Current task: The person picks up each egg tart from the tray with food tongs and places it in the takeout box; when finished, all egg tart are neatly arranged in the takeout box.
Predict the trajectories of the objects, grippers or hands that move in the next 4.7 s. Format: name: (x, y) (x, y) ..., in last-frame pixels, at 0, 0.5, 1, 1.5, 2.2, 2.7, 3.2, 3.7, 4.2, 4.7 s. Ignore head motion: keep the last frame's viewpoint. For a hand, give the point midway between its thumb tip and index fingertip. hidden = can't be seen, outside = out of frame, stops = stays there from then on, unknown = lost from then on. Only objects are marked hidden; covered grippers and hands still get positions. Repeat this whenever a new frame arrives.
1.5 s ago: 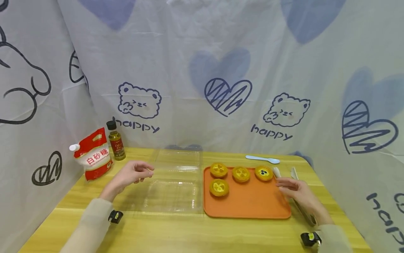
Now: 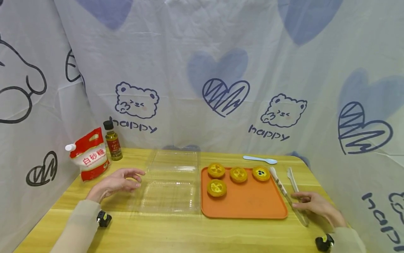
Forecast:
white-tipped metal food tongs: (291, 194) (291, 192) (289, 182) (286, 181) (281, 188) (282, 187) (282, 187) (280, 183) (269, 179) (255, 177)
egg tart with blueberries: (261, 174) (261, 174) (261, 174) (261, 174) (261, 174) (261, 174) (261, 174) (257, 168) (245, 163) (231, 162)
right hand: (287, 196) (288, 192) (284, 183) (284, 182) (280, 190) (282, 187) (283, 187) (279, 183) (270, 178) (256, 177)

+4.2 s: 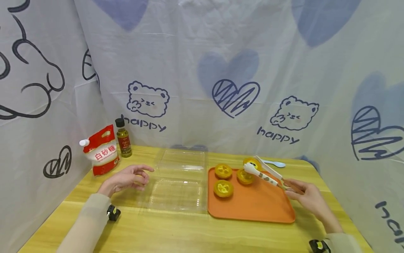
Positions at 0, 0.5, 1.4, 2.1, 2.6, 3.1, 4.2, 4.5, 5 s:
white-tipped metal food tongs: (278, 181) (263, 179) (238, 177) (222, 178) (213, 179) (202, 183) (189, 183) stops
egg tart with blueberries: (252, 165) (239, 163) (214, 165) (197, 169) (187, 171) (177, 177) (165, 181) stops
right hand: (278, 181) (264, 180) (241, 178) (226, 180) (217, 180) (208, 183) (195, 182) (193, 184) (196, 183)

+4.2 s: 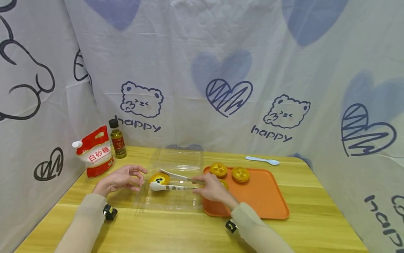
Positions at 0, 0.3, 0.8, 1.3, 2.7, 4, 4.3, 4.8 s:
white-tipped metal food tongs: (184, 183) (181, 185) (184, 184) (184, 184) (206, 179) (244, 187) (247, 188) (247, 191)
right hand: (190, 182) (188, 183) (191, 182) (191, 183) (213, 180) (247, 186) (250, 186) (250, 189)

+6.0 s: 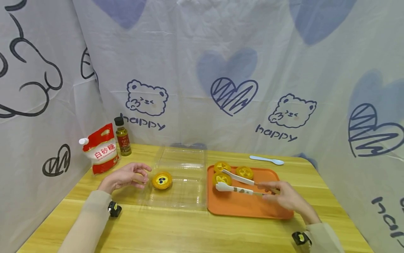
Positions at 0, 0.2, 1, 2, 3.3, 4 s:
white-tipped metal food tongs: (251, 187) (251, 185) (230, 182) (206, 188) (194, 192) (201, 191)
egg tart with yellow fruit: (222, 181) (222, 178) (200, 174) (177, 185) (168, 195) (168, 195)
right hand: (254, 187) (254, 185) (235, 182) (213, 186) (203, 189) (209, 187)

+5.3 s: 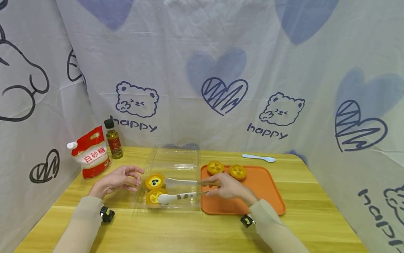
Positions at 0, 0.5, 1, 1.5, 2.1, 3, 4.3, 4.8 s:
white-tipped metal food tongs: (193, 189) (204, 186) (214, 186) (227, 182) (244, 180) (260, 179) (263, 181) (259, 179)
right hand: (201, 185) (210, 184) (220, 184) (231, 182) (246, 181) (261, 179) (263, 181) (260, 180)

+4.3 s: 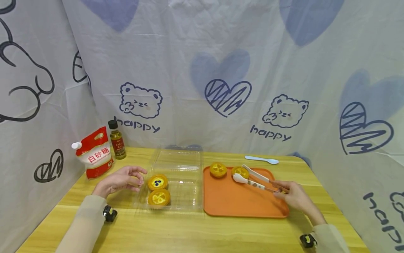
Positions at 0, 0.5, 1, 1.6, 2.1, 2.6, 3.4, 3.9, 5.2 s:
white-tipped metal food tongs: (266, 183) (262, 182) (256, 179) (245, 177) (233, 179) (224, 181) (208, 181) (203, 182) (204, 183)
egg tart with yellow fruit: (240, 174) (237, 171) (229, 169) (218, 167) (206, 169) (196, 172) (182, 179) (178, 182) (177, 183)
right hand: (267, 184) (263, 182) (257, 180) (249, 179) (238, 179) (229, 181) (214, 181) (208, 181) (210, 182)

